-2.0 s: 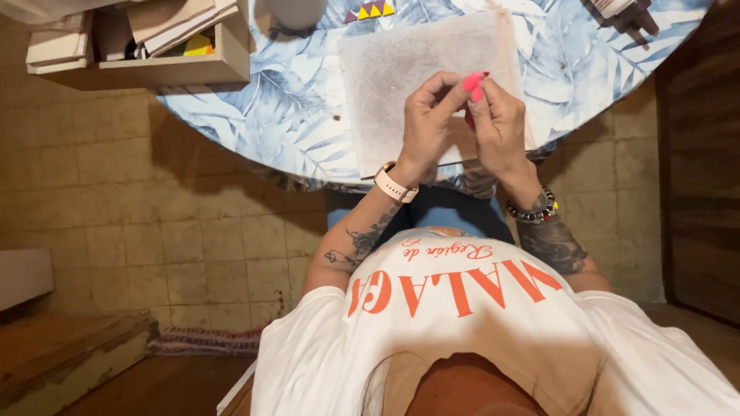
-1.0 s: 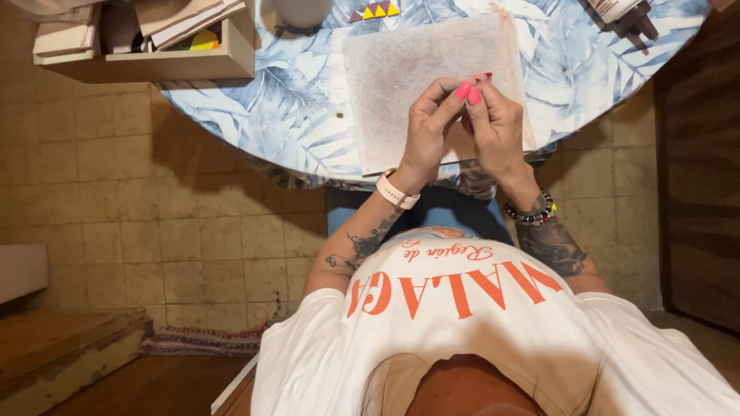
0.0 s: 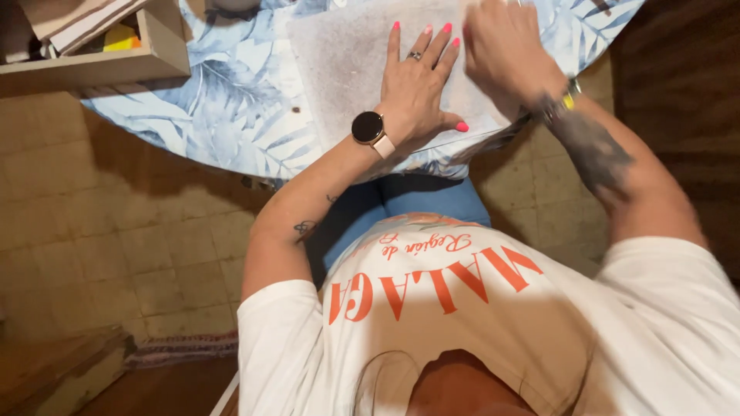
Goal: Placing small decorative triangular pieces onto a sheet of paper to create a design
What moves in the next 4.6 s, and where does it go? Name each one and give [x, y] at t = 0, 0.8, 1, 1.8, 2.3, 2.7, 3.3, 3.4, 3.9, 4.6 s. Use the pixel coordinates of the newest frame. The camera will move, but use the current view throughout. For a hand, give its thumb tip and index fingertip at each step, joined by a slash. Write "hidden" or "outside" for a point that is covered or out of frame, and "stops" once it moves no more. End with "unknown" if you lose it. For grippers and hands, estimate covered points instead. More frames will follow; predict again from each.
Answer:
purple triangular tile: hidden hidden hidden hidden [458, 84] [457, 85] [441, 91] [437, 92] [432, 94] [426, 97]
left hand: [468, 128]/[457, 43] [467, 130]/[457, 44] [469, 129]/[457, 45] [466, 75]/[484, 59] [457, 105]/[474, 59] [457, 101]/[472, 57] [449, 73]/[473, 65] [442, 75]/[467, 68] [414, 81]/[442, 80] [399, 88]/[449, 73]

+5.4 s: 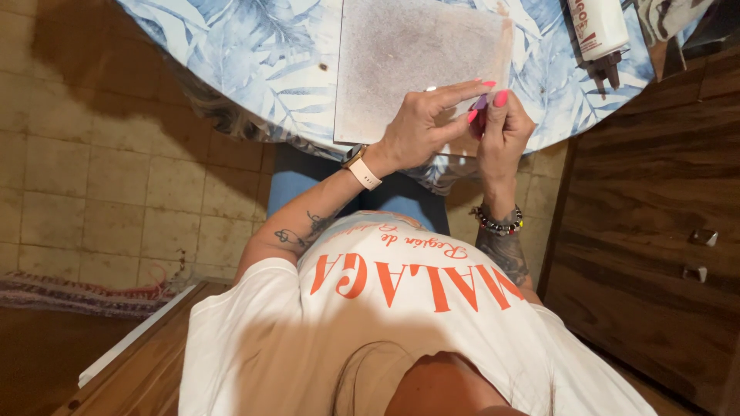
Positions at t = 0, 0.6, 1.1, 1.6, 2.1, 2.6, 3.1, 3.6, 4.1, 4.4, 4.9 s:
yellow triangular tile: outside outside outside outside outside outside outside outside [519, 42] [536, 64] hidden
left hand: [474, 116]/[490, 89] [486, 140]/[491, 46] [483, 143]/[494, 50] [487, 144]/[497, 49] [456, 158]/[475, 85] [400, 106]/[400, 56] [410, 98]/[414, 60] outside/[415, 3] [523, 21]/[506, 53] [555, 52]/[514, 74] [494, 150]/[501, 64]
right hand: [499, 95]/[477, 118] [499, 129]/[509, 139] [505, 94]/[507, 109] [507, 104]/[510, 122] unknown

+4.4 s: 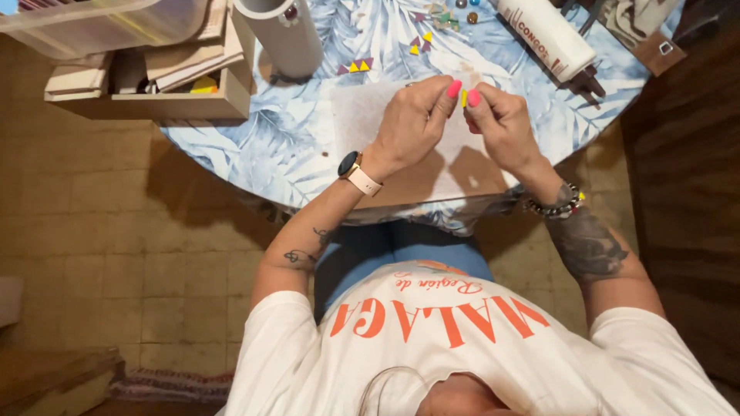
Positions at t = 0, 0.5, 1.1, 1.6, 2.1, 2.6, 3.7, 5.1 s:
yellow triangular tile: [465, 98] hidden hidden hidden hidden hidden [495, 159] hidden
left hand: [458, 88]/[443, 112] [487, 176]/[469, 103] [485, 176]/[467, 99] [484, 175]/[470, 102] [483, 176]/[465, 102] [484, 178]/[465, 98] [474, 154]/[477, 161] [479, 178]/[461, 97]
right hand: [469, 94]/[474, 123] [494, 168]/[509, 181] [489, 150]/[504, 163] [479, 113]/[498, 127] [475, 97]/[487, 107] [479, 131]/[495, 146] [499, 150]/[506, 177] [490, 161]/[503, 171]

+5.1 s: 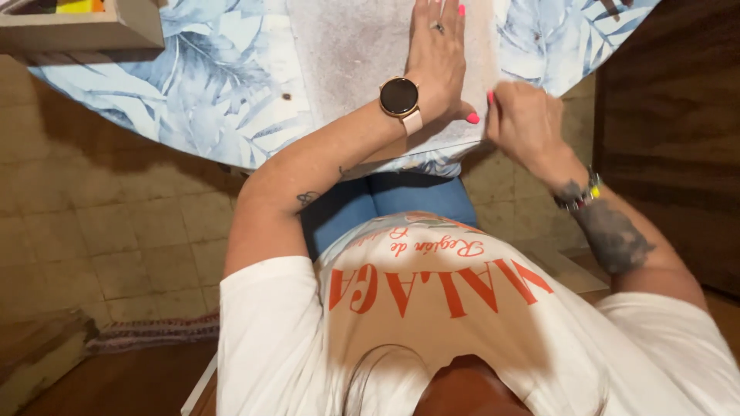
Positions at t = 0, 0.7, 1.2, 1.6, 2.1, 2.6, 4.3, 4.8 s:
left hand: [481, 121]/[463, 8] [482, 119]/[462, 4] [481, 118]/[466, 6] [479, 118]/[464, 7] [484, 120]/[465, 2] [504, 107]/[520, 44] [486, 127]/[475, 18] [488, 127]/[474, 15]
right hand: [495, 99]/[509, 111] [493, 41]/[502, 59] [498, 85]/[509, 100] [494, 99]/[508, 107] [505, 65]/[506, 78] [554, 76]/[545, 104] [507, 102]/[518, 110] [494, 62]/[506, 75]

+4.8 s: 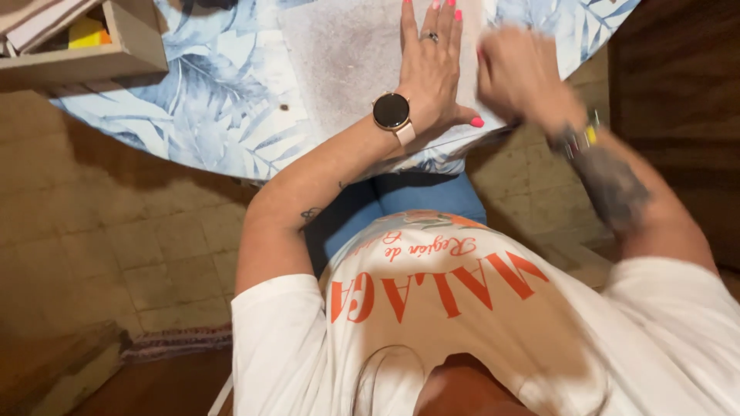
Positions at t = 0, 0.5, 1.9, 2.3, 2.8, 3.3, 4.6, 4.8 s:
yellow triangular tile: hidden hidden [496, 98] [493, 90] [477, 83] [448, 38] hidden hidden
left hand: [486, 120]/[463, 10] [485, 121]/[464, 10] [476, 82]/[489, 59] [460, 79]/[473, 58] [458, 89]/[464, 60] [434, 94]/[429, 41] [337, 93]/[325, 58] [324, 78]/[312, 40]

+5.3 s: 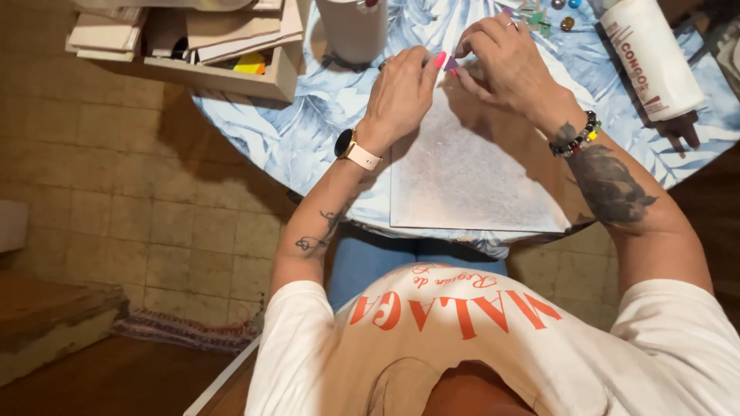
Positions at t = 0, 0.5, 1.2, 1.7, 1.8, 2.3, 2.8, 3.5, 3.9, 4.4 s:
purple triangular tile: [450, 62] [518, 88] hidden hidden hidden hidden hidden hidden hidden hidden
left hand: [435, 58]/[429, 72] [510, 95]/[496, 111] [549, 210]/[550, 124] [549, 210]/[546, 122] [549, 207]/[545, 121] [552, 210]/[547, 122] [550, 210]/[548, 122] [550, 208]/[550, 119] stops
right hand: [459, 67]/[467, 53] [527, 84]/[523, 99] [559, 195]/[570, 206] [557, 145]/[565, 159] [557, 185]/[566, 199] [559, 160]/[568, 174] [557, 138]/[567, 151] [562, 191]/[573, 203] [563, 136]/[574, 156] [566, 116]/[577, 135]

